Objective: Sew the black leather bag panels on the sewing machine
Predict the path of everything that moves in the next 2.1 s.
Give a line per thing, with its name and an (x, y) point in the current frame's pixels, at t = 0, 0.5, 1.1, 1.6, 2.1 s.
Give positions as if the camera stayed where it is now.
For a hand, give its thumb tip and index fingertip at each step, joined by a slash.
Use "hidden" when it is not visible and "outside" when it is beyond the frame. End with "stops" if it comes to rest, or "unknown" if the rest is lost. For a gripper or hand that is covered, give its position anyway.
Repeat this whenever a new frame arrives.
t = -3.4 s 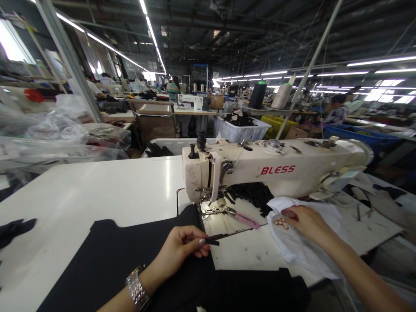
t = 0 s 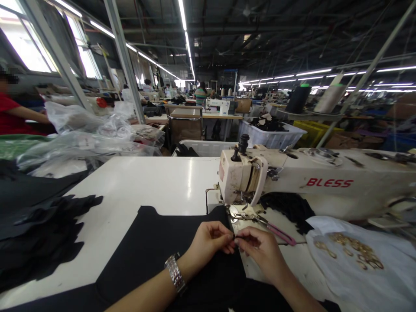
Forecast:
short black leather strap: (235, 238) (236, 248) (234, 239) (235, 239) (235, 242)
small gold metal ring: (234, 237) (235, 246) (230, 235) (228, 234) (231, 239)
left hand: (236, 234)/(232, 238) (239, 253)/(235, 241) (236, 239)/(224, 239) stops
right hand: (235, 239)/(235, 239) (234, 248)/(242, 252) (232, 245)/(230, 241) (235, 242)/(235, 242) (234, 240)/(235, 245)

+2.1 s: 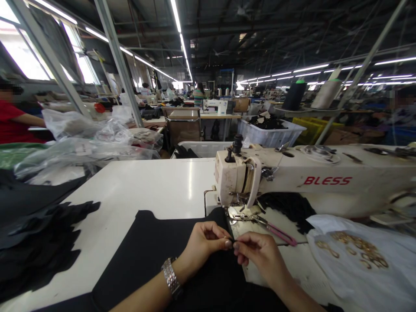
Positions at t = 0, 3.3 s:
large black leather bag panel: (179, 277) (198, 257)
left hand: (233, 243)/(223, 238) (221, 220)/(226, 222)

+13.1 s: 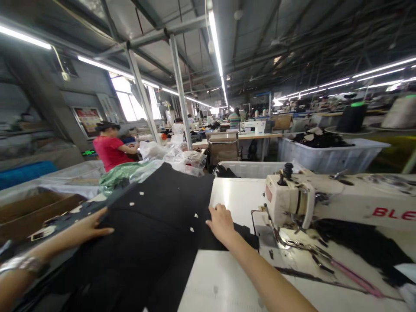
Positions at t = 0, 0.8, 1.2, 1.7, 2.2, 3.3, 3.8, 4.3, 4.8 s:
black leather bag piece with studs and handles: hidden hidden hidden hidden (220, 166) (226, 178) (227, 169) (220, 170) (214, 171)
left hand: (112, 216)/(113, 212) outside/(223, 301) outside/(223, 302) unknown
right hand: (207, 221)/(209, 209) (258, 291)/(252, 284) (192, 286)/(189, 281) (170, 168)/(172, 170) (226, 166)/(228, 167) (251, 173)/(253, 176) (250, 172)/(253, 176) (248, 177)/(250, 180) (221, 197)/(221, 198)

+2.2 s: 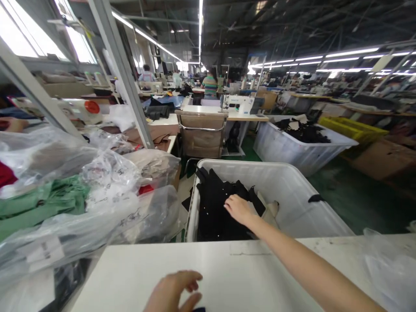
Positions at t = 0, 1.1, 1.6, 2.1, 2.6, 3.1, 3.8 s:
black leather bag piece with studs and handles: (211, 204) (214, 199) (217, 190) (208, 194) (197, 199) stops
left hand: (193, 275)/(199, 267) (205, 187)/(204, 185) (208, 178)/(208, 177) unknown
right hand: (225, 206)/(227, 206) (252, 195)/(254, 198) (252, 195)/(254, 198) (247, 201)/(250, 204) (207, 233)/(208, 232) (200, 244)/(200, 242) (217, 241)/(220, 240)

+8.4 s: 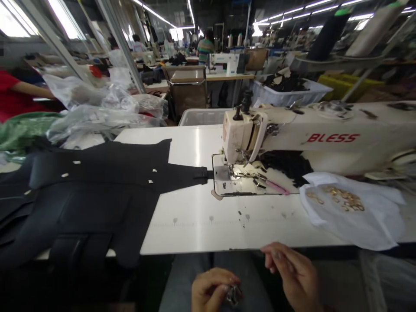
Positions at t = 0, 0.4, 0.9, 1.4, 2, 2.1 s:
silver metal bobbin case: (233, 296) (241, 311) (239, 305) (238, 307) (232, 307) (234, 311)
left hand: (228, 290)/(234, 287) (234, 298)/(242, 297) (234, 298)/(236, 299) (236, 291)/(241, 297) (231, 290)/(233, 295) (233, 293)/(236, 299)
right hand: (272, 249)/(263, 251) outside/(249, 296) (245, 277)/(246, 291) (261, 259)/(261, 279) (242, 292)/(247, 305) (244, 288)/(248, 303)

